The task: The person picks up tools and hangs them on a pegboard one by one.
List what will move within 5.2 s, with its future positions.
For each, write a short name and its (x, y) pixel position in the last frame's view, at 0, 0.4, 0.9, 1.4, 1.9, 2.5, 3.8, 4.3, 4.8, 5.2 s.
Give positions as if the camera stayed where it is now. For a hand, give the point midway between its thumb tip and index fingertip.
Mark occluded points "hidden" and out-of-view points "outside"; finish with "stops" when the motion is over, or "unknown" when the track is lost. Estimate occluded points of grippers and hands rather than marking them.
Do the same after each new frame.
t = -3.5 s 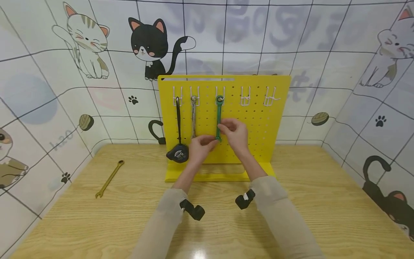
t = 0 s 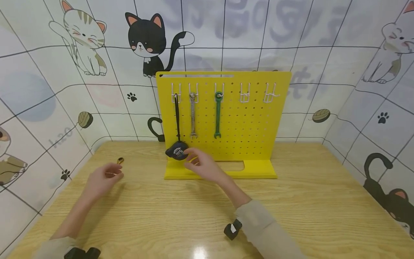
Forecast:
gold wrench: (109, 176) (109, 176) (110, 176) (115, 176) (127, 177) (140, 179) (154, 162) (163, 154) (178, 149) (189, 146)
left hand: (124, 171) (112, 176) (105, 187) (113, 188) (126, 189) (141, 194) (156, 185) (169, 178) (185, 173) (196, 170)
right hand: (186, 160) (177, 162) (169, 165) (160, 168) (151, 175) (148, 177) (154, 162) (163, 153) (178, 147) (190, 144)

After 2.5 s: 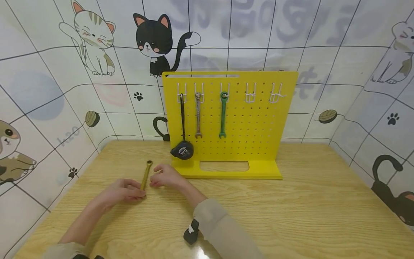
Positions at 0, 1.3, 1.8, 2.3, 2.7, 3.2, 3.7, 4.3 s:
gold wrench: (146, 178) (160, 160) (169, 152) (184, 148) (195, 145) (211, 140) (228, 133) (245, 121)
left hand: (146, 192) (162, 184) (174, 177) (190, 172) (201, 170) (216, 165) (230, 157) (246, 145)
right hand: (154, 176) (160, 161) (168, 152) (184, 146) (196, 144) (212, 139) (228, 132) (246, 121)

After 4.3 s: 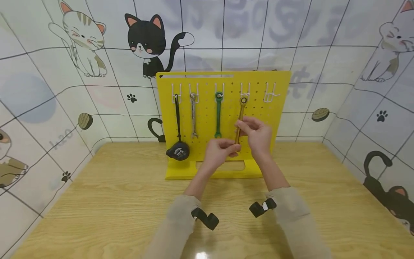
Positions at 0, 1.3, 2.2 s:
left hand: (242, 144) (247, 138) (244, 134)

